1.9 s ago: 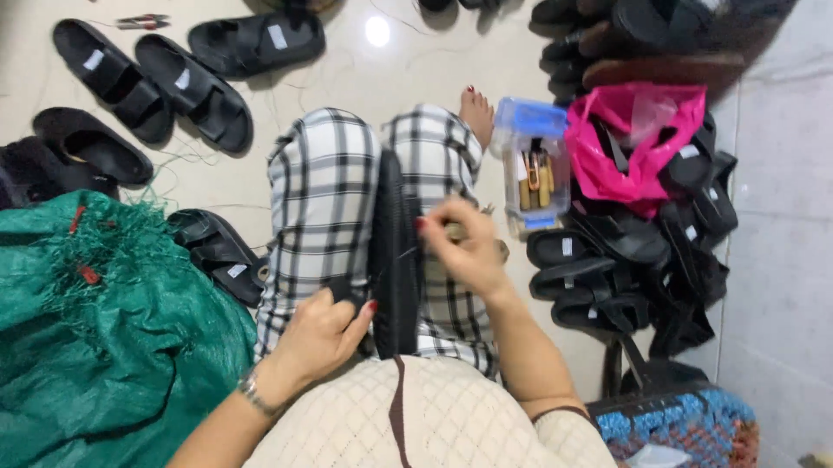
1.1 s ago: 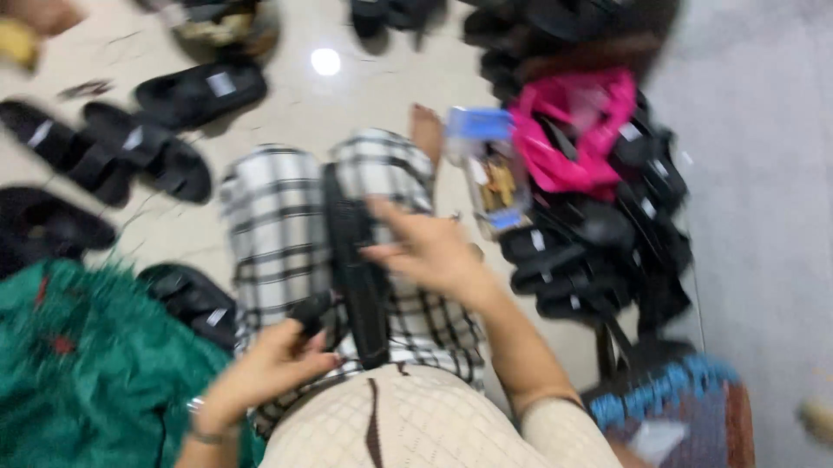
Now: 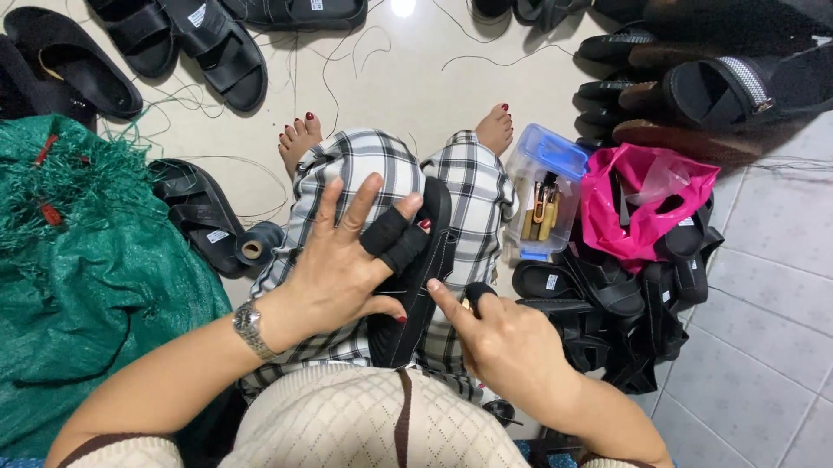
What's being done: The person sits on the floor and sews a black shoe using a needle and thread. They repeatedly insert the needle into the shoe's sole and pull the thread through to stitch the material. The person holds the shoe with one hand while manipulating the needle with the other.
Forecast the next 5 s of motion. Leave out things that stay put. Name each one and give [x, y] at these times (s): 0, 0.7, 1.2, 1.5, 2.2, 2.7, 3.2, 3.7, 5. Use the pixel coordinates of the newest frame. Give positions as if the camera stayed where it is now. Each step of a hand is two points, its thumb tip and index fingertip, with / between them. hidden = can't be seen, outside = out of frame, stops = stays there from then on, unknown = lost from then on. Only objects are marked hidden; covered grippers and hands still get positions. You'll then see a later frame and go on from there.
black sandal with stitched sole: [413, 276] [412, 278] [412, 281] [411, 279] [408, 276] [409, 270] [413, 279] [411, 276] [430, 280]
wooden-handled stitching awl: [463, 303] [437, 290] [451, 298] [455, 297] [431, 288] [433, 286] [435, 283] [489, 314] [508, 287]
thin dark sewing thread: [397, 291] [396, 295] [406, 295] [399, 282] [401, 290] [397, 277] [399, 288] [399, 280] [435, 289]
left hand: [404, 316]/[425, 223] [378, 326]/[370, 307] [393, 310]/[393, 296] [387, 302]/[389, 287] [393, 302]/[390, 296] [394, 291]/[391, 291] [382, 309]/[389, 286] [375, 297]/[358, 303] [413, 306]/[400, 274]
right hand: [471, 329]/[438, 280] [447, 306]/[442, 284] [467, 312]/[438, 284] [470, 317]/[441, 284] [454, 309]/[435, 273] [440, 290]/[423, 267] [474, 316]/[446, 283] [456, 320]/[453, 323] [484, 288]/[481, 289]

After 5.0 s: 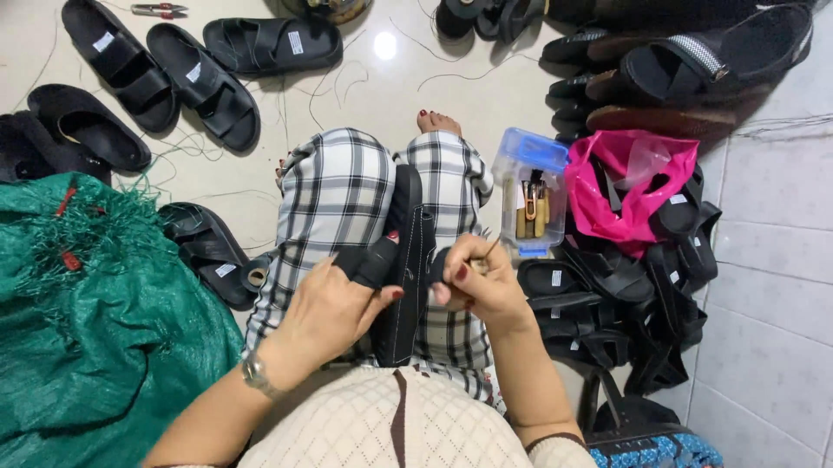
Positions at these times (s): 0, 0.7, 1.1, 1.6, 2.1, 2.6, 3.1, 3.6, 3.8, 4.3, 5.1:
wooden-handled stitching awl: [479, 264] [452, 275] [455, 270] [446, 280] [417, 270] [413, 264] [475, 294] [459, 282] [580, 266] [463, 288] [483, 228]
thin dark sewing thread: [411, 276] [381, 275] [384, 275] [380, 278] [382, 274] [390, 265] [385, 257] [385, 263] [389, 256] [416, 271] [422, 259]
left hand: [394, 296]/[377, 267] [290, 243]/[250, 172] [385, 306]/[393, 206] [391, 305]/[395, 218] [383, 291]/[370, 247] [391, 294]/[375, 283] [387, 296]/[349, 233] [377, 280]/[367, 250] [251, 252]/[238, 274] [369, 339]/[343, 341] [390, 312]/[355, 328]
right hand: [456, 268]/[454, 270] [452, 289]/[424, 259] [452, 281]/[420, 257] [457, 302]/[417, 262] [425, 276]/[415, 257] [421, 269]/[415, 257] [441, 293]/[443, 266] [459, 269]/[438, 254] [564, 234]/[561, 226] [436, 285]/[438, 286] [462, 209]/[454, 220]

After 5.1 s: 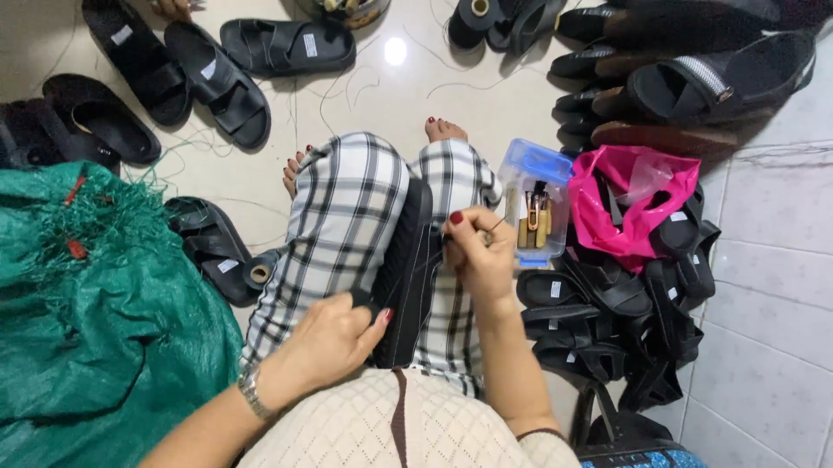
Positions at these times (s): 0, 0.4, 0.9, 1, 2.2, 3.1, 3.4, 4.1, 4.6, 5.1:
wooden-handled stitching awl: [483, 238] [459, 281] [459, 273] [455, 271] [419, 266] [450, 273] [465, 285] [500, 314] [496, 281] [517, 265]
thin dark sewing thread: [423, 266] [387, 276] [385, 275] [384, 275] [393, 262] [393, 275] [386, 271] [385, 265] [387, 261] [397, 255]
left hand: [390, 318]/[355, 334] [238, 229]/[204, 196] [389, 305]/[397, 203] [389, 303]/[400, 210] [385, 282]/[385, 268] [389, 288]/[375, 295] [383, 283]/[381, 277] [356, 275]/[351, 263] [369, 284]/[369, 261] [310, 263]/[296, 278]
right hand: [463, 219]/[455, 230] [464, 285]/[439, 255] [452, 287]/[422, 260] [454, 285]/[419, 258] [429, 270]/[425, 263] [454, 287]/[416, 258] [435, 278]/[411, 249] [482, 316]/[470, 278] [461, 291]/[464, 287] [503, 249]/[502, 244]

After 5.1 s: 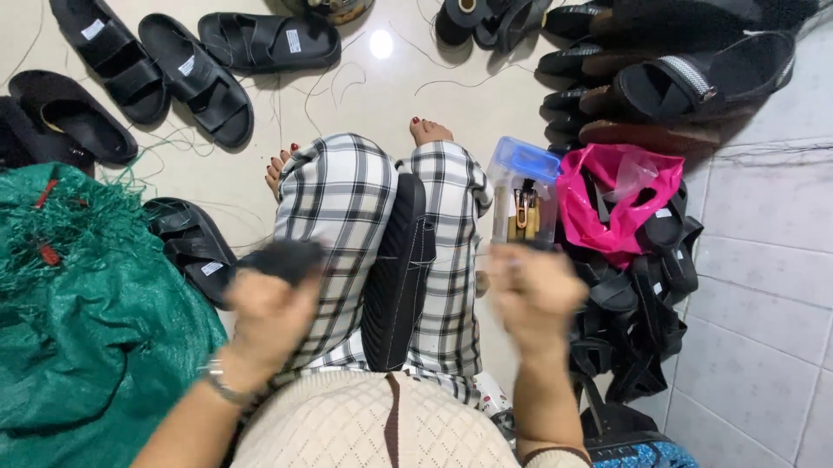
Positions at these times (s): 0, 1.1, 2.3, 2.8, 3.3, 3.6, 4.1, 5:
wooden-handled stitching awl: [518, 270] [470, 249] [462, 290] [426, 278] [426, 269] [424, 269] [421, 269] [468, 290]
thin dark sewing thread: [397, 259] [417, 270] [389, 286] [387, 278] [401, 270] [395, 268] [384, 264] [405, 263]
left hand: [308, 265]/[294, 280] [377, 323]/[344, 342] [407, 312]/[411, 224] [390, 297]/[375, 255] [392, 298]/[392, 281] [400, 293]/[390, 285] [377, 277]/[376, 271] [398, 295]/[371, 237]
right hand: [504, 254]/[504, 249] [444, 233]/[448, 237] [471, 314]/[431, 271] [441, 286]/[428, 260] [438, 274]/[431, 264] [439, 274]/[423, 264] [439, 274]/[419, 265] [439, 290]/[437, 283]

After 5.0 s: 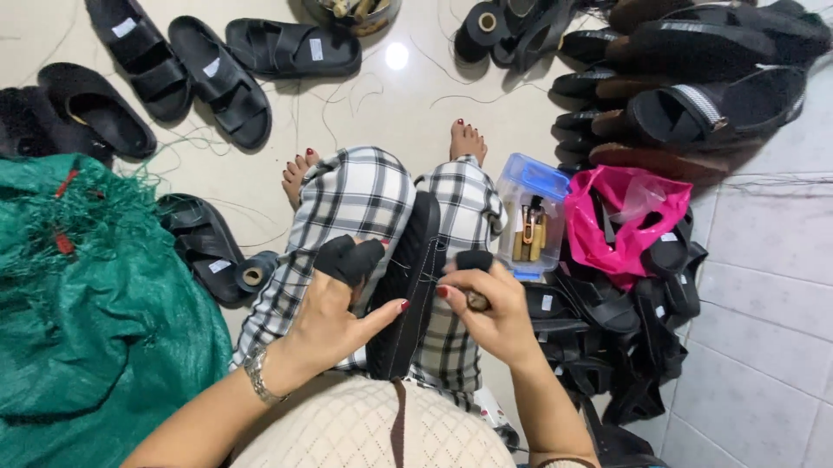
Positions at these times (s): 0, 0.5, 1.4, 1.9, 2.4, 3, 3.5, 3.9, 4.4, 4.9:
wooden-handled stitching awl: [475, 299] [459, 296] [494, 297] [528, 245] [470, 282] [469, 286] [440, 272] [439, 266] [496, 306] [465, 305]
thin dark sewing thread: [414, 269] [405, 271] [430, 289] [410, 274] [393, 273] [396, 280] [399, 273] [409, 265] [410, 272] [403, 270]
left hand: [406, 300]/[384, 242] [390, 290]/[386, 264] [403, 312]/[400, 278] [286, 305]/[297, 310] [209, 171]/[149, 176] [404, 312]/[417, 219] [397, 291]/[376, 278] [400, 288]/[396, 272] [398, 303]/[373, 231] [388, 282]/[387, 265]
right hand: [446, 297]/[444, 291] [468, 284]/[456, 270] [473, 304]/[468, 308] [498, 256]/[495, 223] [465, 293]/[440, 263] [471, 308]/[437, 263] [446, 281]/[445, 259] [446, 276]/[440, 265] [457, 313]/[464, 278] [472, 300]/[457, 278]

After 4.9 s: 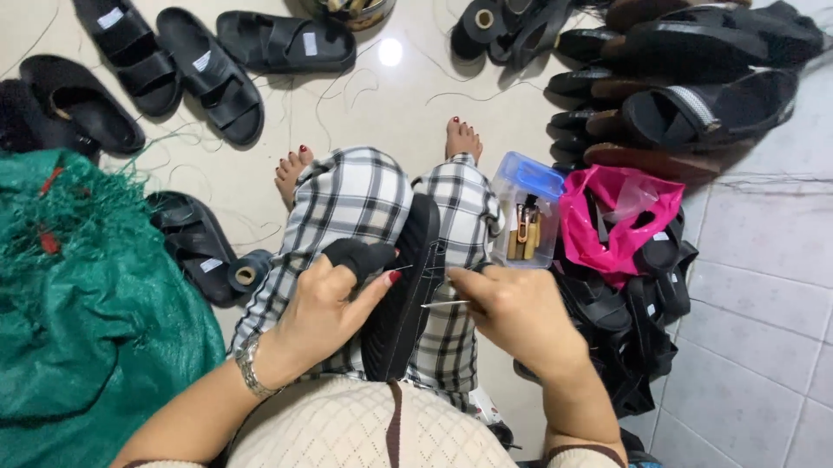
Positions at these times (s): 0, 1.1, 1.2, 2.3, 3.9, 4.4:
wooden-handled stitching awl: [466, 303] [506, 246] [498, 227] [482, 277] [488, 269] [439, 253]
thin dark sewing thread: [404, 268] [431, 261] [429, 269] [402, 268] [401, 256] [405, 253]
left hand: [389, 279]/[387, 262] [399, 275]/[350, 282] [395, 310]/[353, 320] [397, 297]/[418, 209] [365, 302]/[385, 270] [393, 273]/[395, 268]
right hand: [473, 298]/[458, 276] [474, 249]/[472, 255] [463, 223]/[466, 230] [467, 284]/[437, 256] [558, 267]/[557, 256] [444, 256]/[443, 249]

